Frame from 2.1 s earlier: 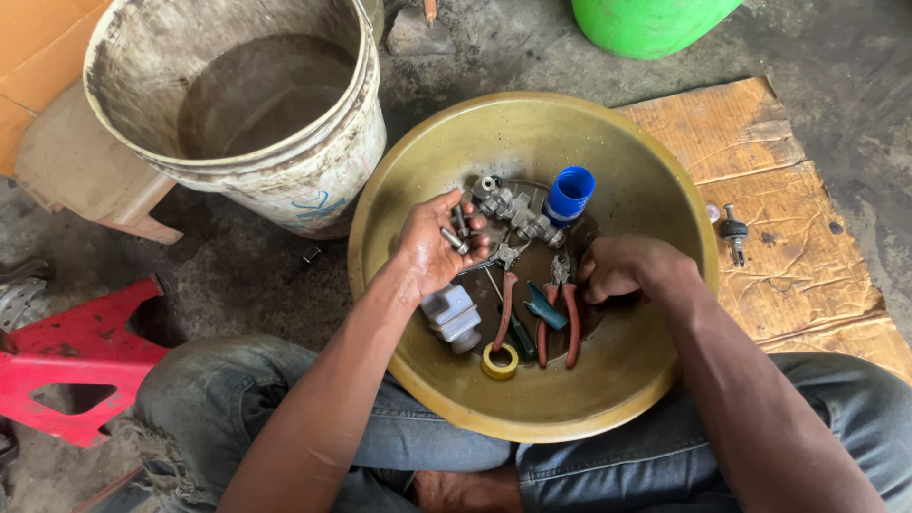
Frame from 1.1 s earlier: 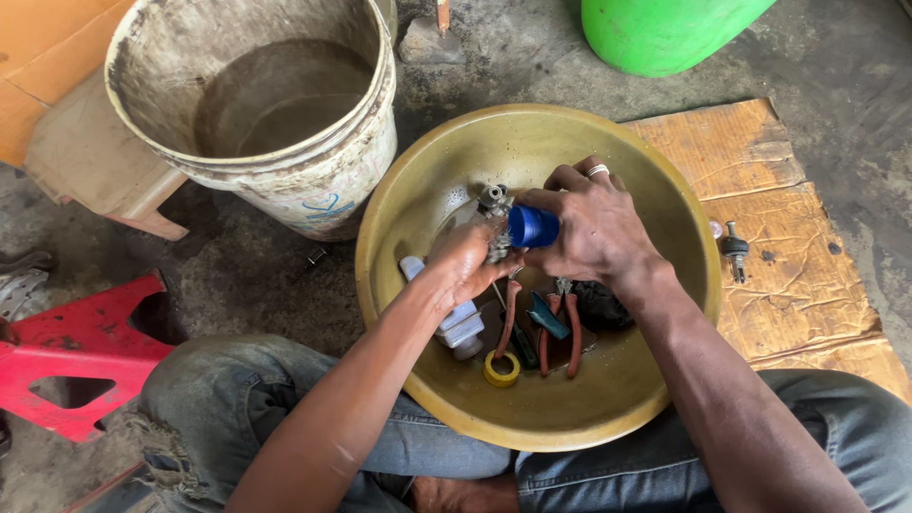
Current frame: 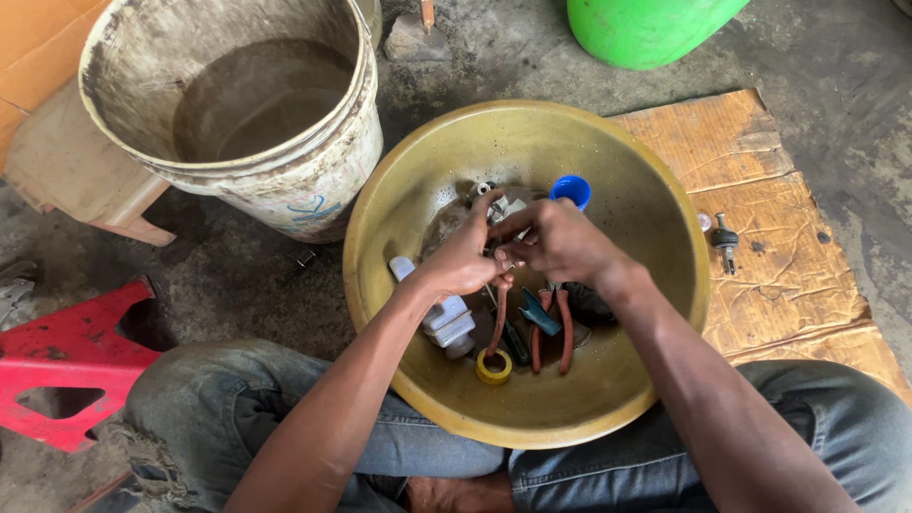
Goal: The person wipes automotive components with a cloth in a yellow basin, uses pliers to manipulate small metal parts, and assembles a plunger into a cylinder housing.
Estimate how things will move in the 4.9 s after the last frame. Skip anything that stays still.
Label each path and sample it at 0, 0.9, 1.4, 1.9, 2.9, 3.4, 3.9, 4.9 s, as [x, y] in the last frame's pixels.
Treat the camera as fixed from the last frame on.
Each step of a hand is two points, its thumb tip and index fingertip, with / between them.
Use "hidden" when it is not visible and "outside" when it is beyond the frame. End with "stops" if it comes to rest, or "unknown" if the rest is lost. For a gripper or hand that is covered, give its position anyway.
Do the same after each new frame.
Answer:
small metal bolts: [493, 251] [575, 189] [623, 152] [718, 239] [720, 266] stops
black cloth: [587, 304] [587, 304] [587, 304] [587, 304] [582, 284] [580, 258] [572, 277] [515, 276]
white plastic fluid reservoir: [447, 321] [447, 321] [447, 321] [447, 321] [476, 254] [466, 233] [467, 225] [475, 255]
left hand: [505, 271]/[500, 196] [483, 215]/[485, 188] [474, 218]/[473, 205] [484, 241]/[479, 228] [459, 288]/[487, 235] [447, 218]/[461, 187] [462, 195]/[490, 212] [492, 218]/[504, 231]
right hand: [505, 252]/[493, 237] [531, 249]/[524, 240] [648, 153]/[643, 146] [731, 228]/[744, 234] [586, 301]/[582, 264] [579, 303]/[576, 273] [574, 304]/[567, 279] [538, 274]/[503, 260]

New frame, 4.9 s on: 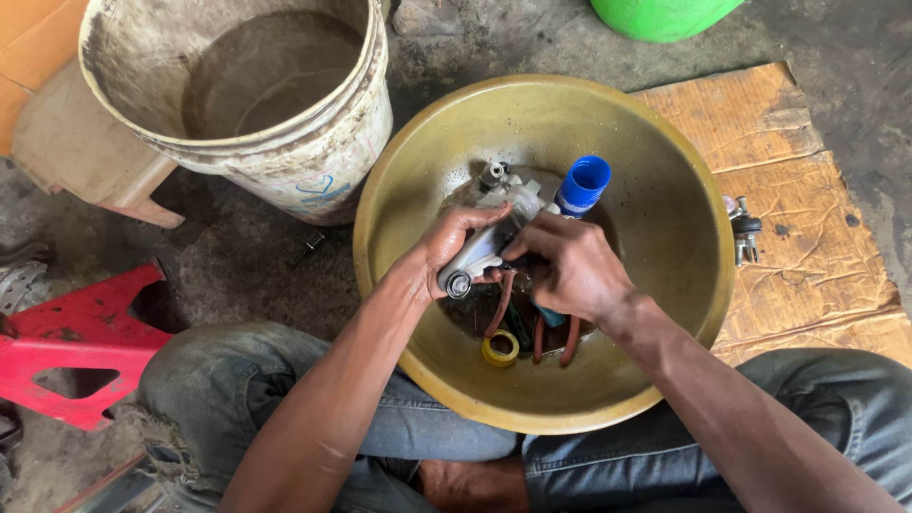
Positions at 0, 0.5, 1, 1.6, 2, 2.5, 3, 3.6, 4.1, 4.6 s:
black cloth: [527, 265] [600, 239] [543, 233] [507, 250] [511, 244] [521, 246] [618, 279] [479, 277] [482, 282] [494, 268]
white plastic fluid reservoir: [484, 242] [480, 210] [489, 228] [480, 260] [477, 260] [482, 252] [488, 212] [490, 197] [482, 180] [475, 175]
left hand: [503, 204]/[514, 217] [469, 174]/[507, 199] [486, 184]/[520, 211] [496, 216]/[516, 230] [494, 210]/[515, 227] [496, 210]/[516, 223] [480, 181]/[514, 196] [483, 175]/[506, 196] [480, 169]/[504, 175] [468, 166]/[494, 172]
right hand: [550, 261]/[513, 248] [598, 262]/[596, 243] [540, 255]/[528, 233] [514, 264]/[493, 244] [524, 252]/[491, 236] [527, 254]/[504, 233] [612, 269]/[606, 245] [492, 291]/[471, 258] [493, 274]/[495, 255] [493, 257]/[496, 233]

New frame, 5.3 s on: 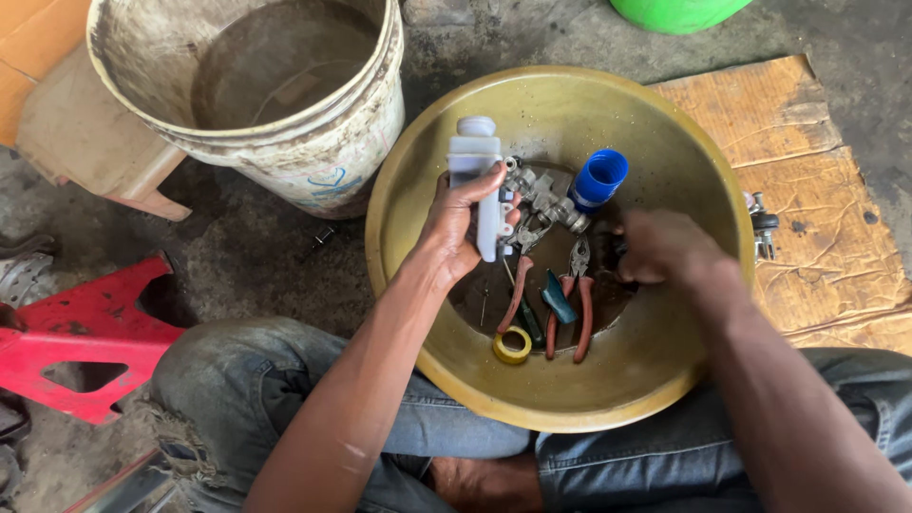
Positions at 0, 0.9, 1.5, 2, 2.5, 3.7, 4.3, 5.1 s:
black cloth: [608, 252] [552, 210] [509, 231] [549, 190] [543, 193] [504, 225] [508, 240] [532, 254]
white plastic fluid reservoir: [479, 178] [511, 232] [504, 245] [513, 238] [508, 236] [514, 220] [520, 241] [501, 228]
left hand: [503, 171]/[504, 172] [494, 188]/[525, 209] [491, 187]/[524, 200] [500, 188]/[529, 213] [504, 184]/[535, 220] [497, 178]/[529, 193] [509, 191]/[528, 203] [487, 180]/[512, 198]
right hand: [618, 272]/[610, 233] [528, 195]/[550, 191] [508, 229]/[521, 208] [536, 184]/[550, 165] [537, 184]/[549, 163] [521, 240]/[510, 205] [521, 260]/[494, 232] [536, 268]/[506, 243]

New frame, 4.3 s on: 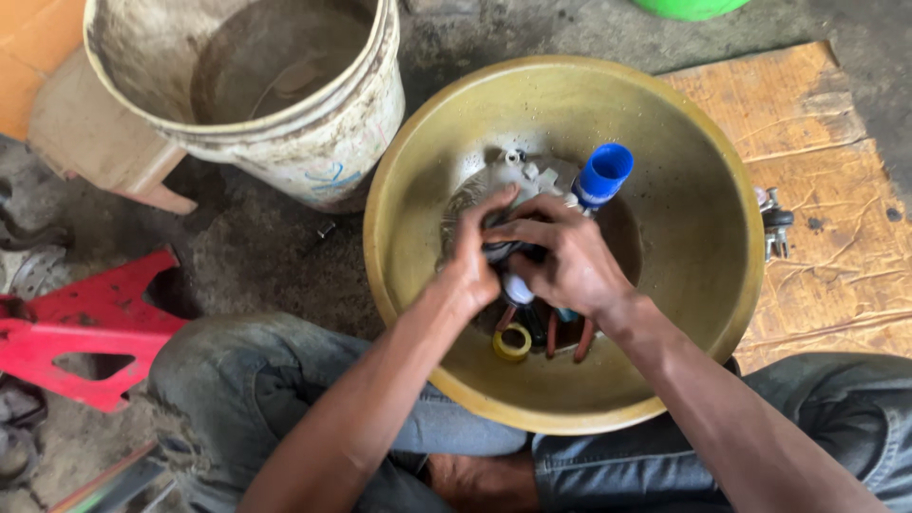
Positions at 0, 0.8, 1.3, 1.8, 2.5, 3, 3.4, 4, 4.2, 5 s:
black cloth: [502, 242] [528, 256] [525, 216] [602, 264] [556, 230] [528, 214] [534, 227] [547, 216] [578, 238] [574, 221]
white plastic fluid reservoir: [516, 242] [497, 229] [506, 246] [506, 215] [507, 216] [506, 193] [495, 195] [498, 193] [496, 203] [496, 209]
left hand: [504, 192]/[524, 203] [482, 181]/[508, 198] [488, 181]/[517, 204] [525, 241]/[515, 189] [528, 248]/[519, 203] [529, 242]/[499, 179] [519, 230]/[486, 183] [517, 227]/[486, 183] [519, 224]/[496, 177] [508, 219]/[492, 174]
right hand: [515, 262]/[488, 235] [532, 270]/[502, 245] [505, 226]/[512, 200] [617, 266]/[626, 234] [568, 211]/[549, 188] [557, 234]/[526, 209] [557, 220]/[531, 200] [552, 216]/[538, 194] [581, 229]/[582, 218] [590, 178]/[590, 157]

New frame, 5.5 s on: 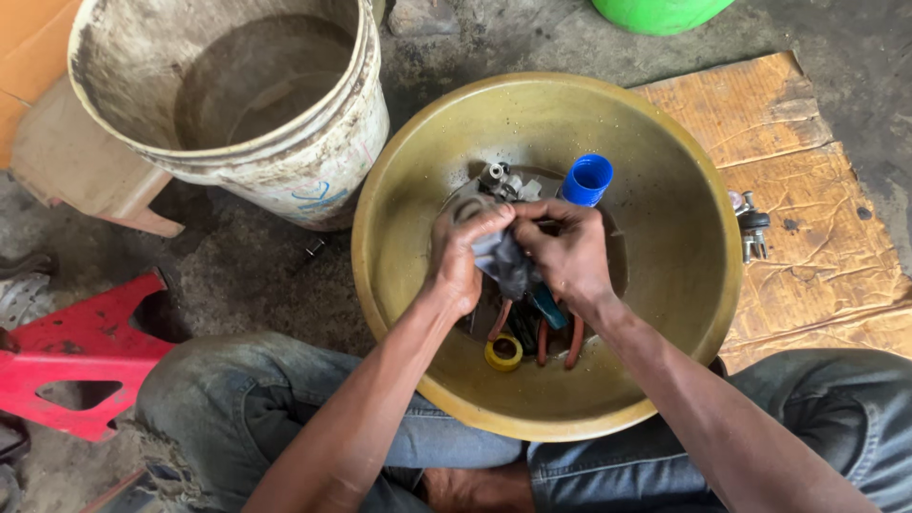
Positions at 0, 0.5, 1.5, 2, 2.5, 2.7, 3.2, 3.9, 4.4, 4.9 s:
black cloth: [514, 266] [526, 264] [507, 287] [554, 295] [567, 285] [564, 275] [507, 267] [537, 287] [510, 271] [501, 269]
white plastic fluid reservoir: [480, 235] [490, 246] [484, 239] [511, 263] [489, 239] [483, 240] [465, 229] [497, 247] [486, 231] [476, 219]
left hand: [507, 218]/[496, 213] [506, 218]/[496, 220] [514, 209]/[503, 212] [533, 235]/[522, 236] [472, 195]/[492, 197] [470, 191]/[483, 193] [458, 193]/[471, 192] [488, 205]/[487, 208] [479, 196]/[486, 192] [471, 181]/[483, 184]
right hand: [519, 224]/[516, 209] [521, 217]/[515, 206] [525, 221]/[518, 206] [545, 200]/[541, 192] [599, 250]/[623, 247] [601, 258]/[607, 249] [500, 242]/[500, 229] [529, 210]/[527, 201] [519, 227]/[512, 217] [505, 233]/[500, 226]

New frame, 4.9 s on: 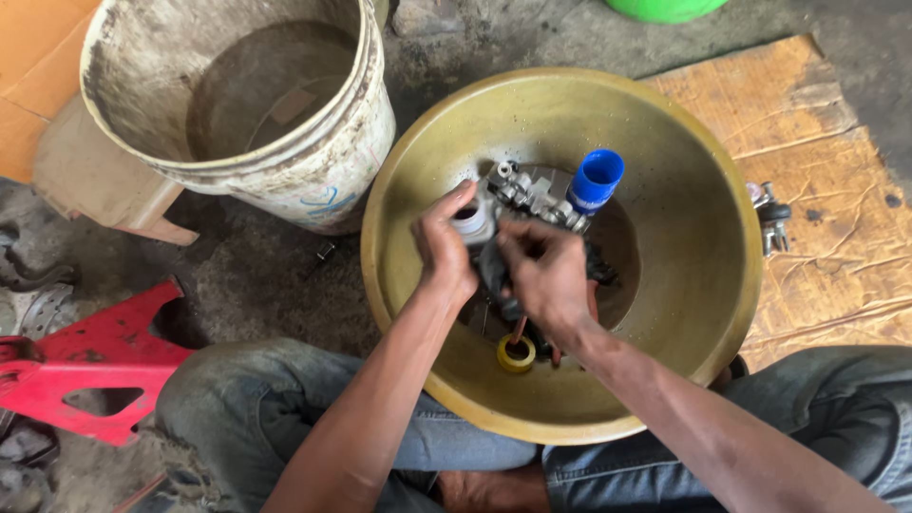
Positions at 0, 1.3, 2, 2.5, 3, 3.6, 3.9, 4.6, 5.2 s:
black cloth: [499, 274] [515, 281] [508, 281] [515, 281] [575, 277] [561, 276] [511, 276] [514, 280] [518, 289]
white plastic fluid reservoir: [473, 224] [471, 231] [477, 226] [480, 224] [485, 233] [477, 221] [472, 234] [489, 235] [492, 243]
left hand: [466, 186]/[479, 188] [458, 191]/[469, 194] [470, 193]/[473, 202] [472, 189]/[475, 200] [458, 198]/[466, 196] [445, 188]/[463, 182] [456, 187]/[483, 200] [467, 188]/[476, 195] [471, 204]/[483, 203]
right hand: [501, 238]/[497, 231] [507, 241]/[503, 224] [516, 239]/[513, 223] [515, 232]/[513, 221] [594, 231]/[600, 228] [579, 250]/[568, 231] [501, 225]/[500, 213] [516, 202]/[514, 195] [523, 206]/[522, 201]

